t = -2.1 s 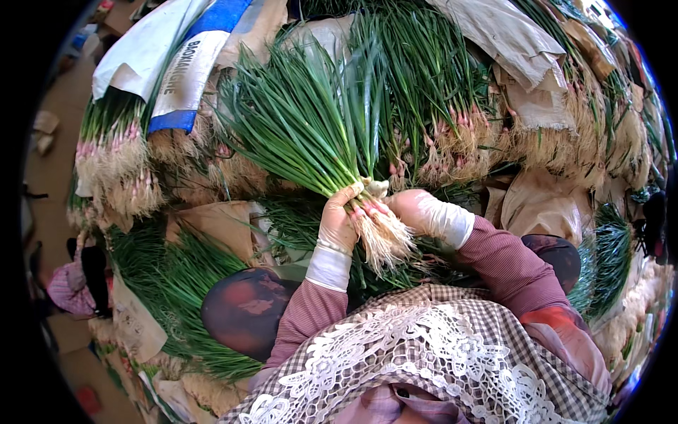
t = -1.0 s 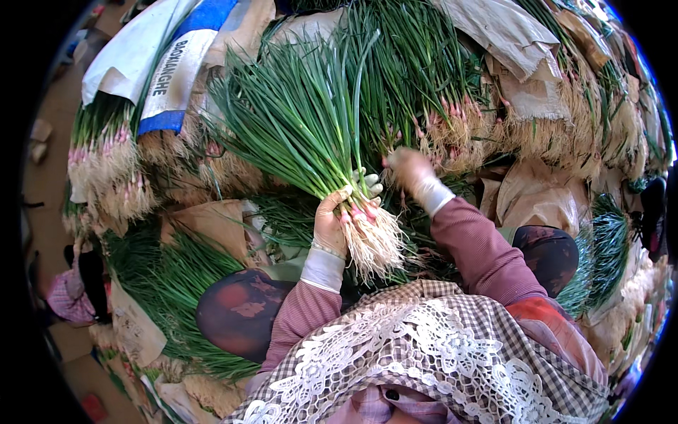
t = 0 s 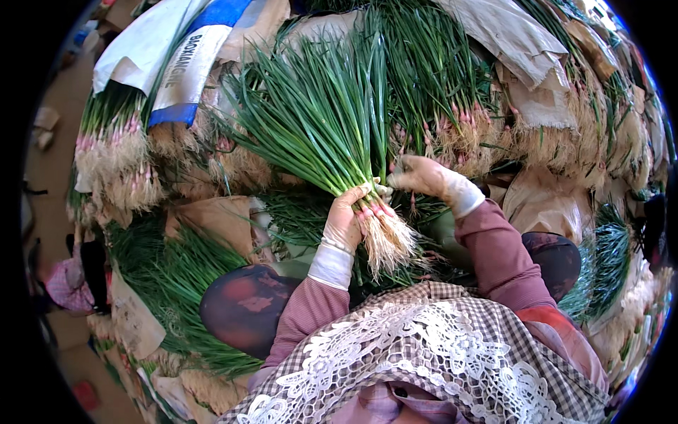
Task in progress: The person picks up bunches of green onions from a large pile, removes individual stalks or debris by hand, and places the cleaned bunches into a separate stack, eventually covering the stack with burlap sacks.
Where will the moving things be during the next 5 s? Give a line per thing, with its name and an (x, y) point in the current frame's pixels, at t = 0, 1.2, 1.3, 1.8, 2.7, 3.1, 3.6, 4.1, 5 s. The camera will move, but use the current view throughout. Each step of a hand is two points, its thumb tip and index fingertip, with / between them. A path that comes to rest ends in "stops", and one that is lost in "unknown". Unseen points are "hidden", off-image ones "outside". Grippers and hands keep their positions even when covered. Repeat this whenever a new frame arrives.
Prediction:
large bunch of green onions: (328, 148) (306, 154) (305, 156) (327, 149) (336, 153) (341, 119) (482, 63) (548, 152) (228, 346)
left hand: (360, 186)/(376, 180) (327, 180)/(350, 162) (328, 180)/(352, 162) (345, 187)/(365, 176) (375, 183)/(394, 177) (379, 145)/(395, 132) (445, 192)/(436, 196) (496, 213)/(493, 207) (247, 344)/(247, 335)
right hand: (391, 176)/(395, 173) (405, 152)/(399, 151) (406, 152)/(399, 150) (370, 159)/(373, 167) (401, 160)/(397, 145) (448, 226)/(446, 194) (448, 188)/(485, 139) (536, 210)/(518, 174) (331, 149)/(323, 139)

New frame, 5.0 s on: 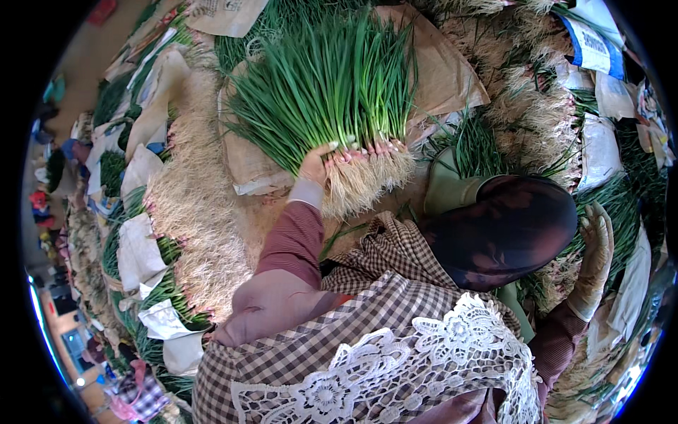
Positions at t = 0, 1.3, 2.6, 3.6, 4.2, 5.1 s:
left hand: (330, 141)/(337, 136) (360, 139)/(321, 119) (432, 44)/(420, 15) (547, 251)/(552, 247) (555, 251)/(557, 247) (562, 256)/(560, 255)
right hand: (601, 218)/(594, 202) (584, 249)/(577, 240) (581, 255)/(596, 264) (620, 307)/(629, 326) (604, 298)/(605, 296) (617, 355)/(611, 361)

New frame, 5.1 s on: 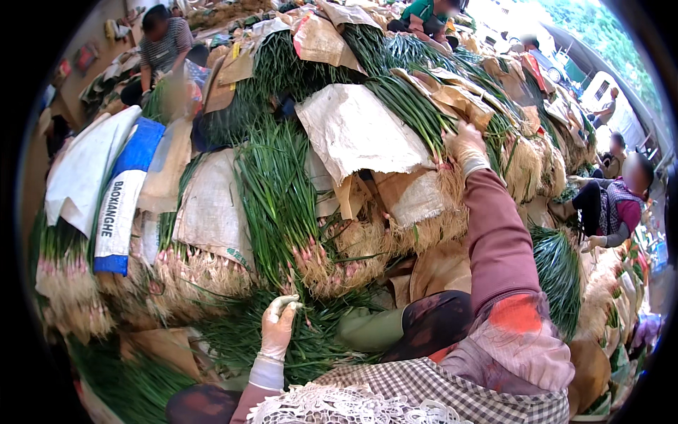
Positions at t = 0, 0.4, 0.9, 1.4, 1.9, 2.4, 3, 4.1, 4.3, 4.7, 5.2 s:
bunch of green onions: hidden (311, 220) (242, 241) (232, 261) (274, 258) (269, 260) (252, 255) (275, 280) (285, 269) (257, 274) (271, 267)
loose handful of green onions: (418, 117) (418, 117) (418, 117) (335, 183) stops
left hand: (293, 304)/(296, 298) (307, 276)/(329, 268) (256, 277)/(273, 275) (262, 286)/(277, 283) (285, 288)/(311, 308) (303, 282)/(328, 286) (301, 280)/(317, 279) (309, 317)/(329, 295) (304, 307)/(331, 299) (286, 319)/(305, 313) (302, 296)/(310, 296)
right hand: (448, 129)/(457, 134) (331, 278)/(332, 268) (435, 138)/(436, 137) (396, 219)/(397, 209) (310, 267)/(317, 264) (380, 157)/(386, 155) (349, 224)/(364, 217) (310, 249)/(295, 265) (318, 309)/(326, 303) (296, 227)/(311, 220) (320, 328)/(320, 312)

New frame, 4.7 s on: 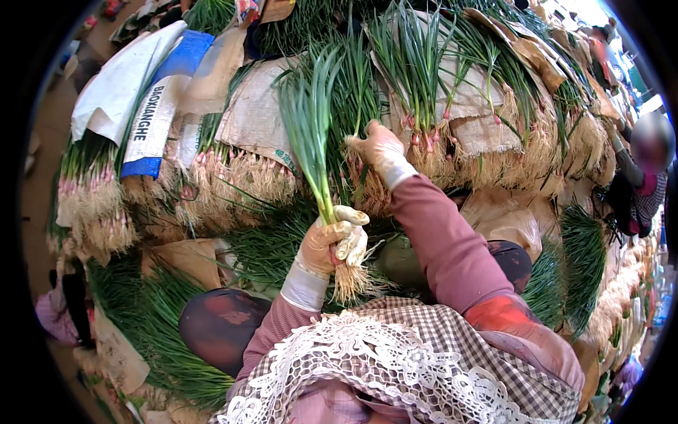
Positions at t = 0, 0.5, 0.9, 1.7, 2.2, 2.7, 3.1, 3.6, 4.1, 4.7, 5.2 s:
bunch of green onions: (318, 170) (324, 174) (341, 176) (314, 182) (331, 171) (304, 171) (319, 170) (334, 179) (286, 168) (330, 175) (309, 164)
left hand: (342, 224)/(364, 221) (352, 210)/(361, 211) (368, 215)/(377, 224) (356, 223)/(364, 229) (362, 209)/(370, 209) (342, 201)/(359, 203) (366, 202)/(379, 207) (363, 208)/(383, 228) (331, 190)/(346, 186) (376, 211)/(384, 212) (352, 194)/(366, 192)
right hand: (356, 138)/(372, 134) (366, 247)/(368, 230) (371, 197)/(360, 218) (395, 143)/(391, 149) (393, 149)/(398, 145) (431, 117)/(426, 118) (397, 188)/(379, 203) (368, 178)/(352, 189) (415, 133)/(428, 133) (372, 184)/(372, 191) (420, 141)/(422, 142)

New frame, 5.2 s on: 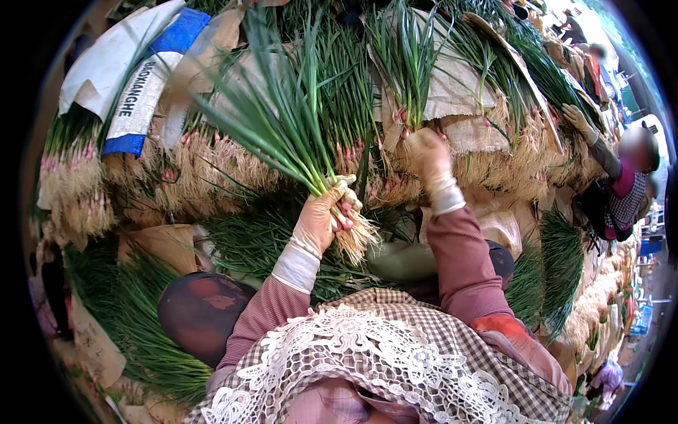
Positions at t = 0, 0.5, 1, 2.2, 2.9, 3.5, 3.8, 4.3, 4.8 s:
bunch of green onions: (299, 148) (295, 158) (309, 161) (302, 153) (280, 152) (304, 159) (287, 152) (284, 155) (303, 156)
left hand: (340, 182)/(354, 181) (344, 186)/(362, 185) (354, 191)/(359, 199) (347, 184)/(353, 198) (314, 178)/(328, 185) (347, 193)/(347, 200) (326, 192)/(341, 188) (329, 187)/(342, 189) (338, 193)/(347, 202)
right hand: (411, 136)/(411, 137) (392, 161)/(404, 160) (351, 182)/(353, 180) (363, 172)/(359, 180) (392, 139)/(389, 138) (354, 172)/(357, 175) (388, 137)/(397, 133) (403, 154)/(396, 157) (347, 166)/(353, 171)

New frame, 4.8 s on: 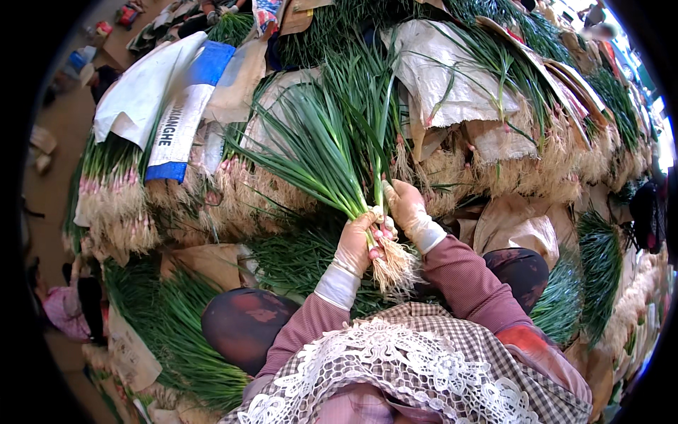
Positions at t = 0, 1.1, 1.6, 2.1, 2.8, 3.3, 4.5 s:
bunch of green onions: (337, 178) (302, 158) (314, 180) (323, 174) (280, 227) (140, 407) (236, 399)
left hand: (373, 212)/(382, 219) (349, 203)/(358, 204) (357, 205)/(368, 206) (369, 220)/(376, 227) (366, 254)/(373, 258) (159, 410)/(157, 396) (254, 405)/(252, 396)
right hand: (380, 184)/(387, 188) (355, 196)/(368, 187) (393, 187)/(398, 184) (354, 195)/(342, 186) (376, 214)/(366, 209) (386, 225)/(387, 220) (224, 273)/(222, 258)

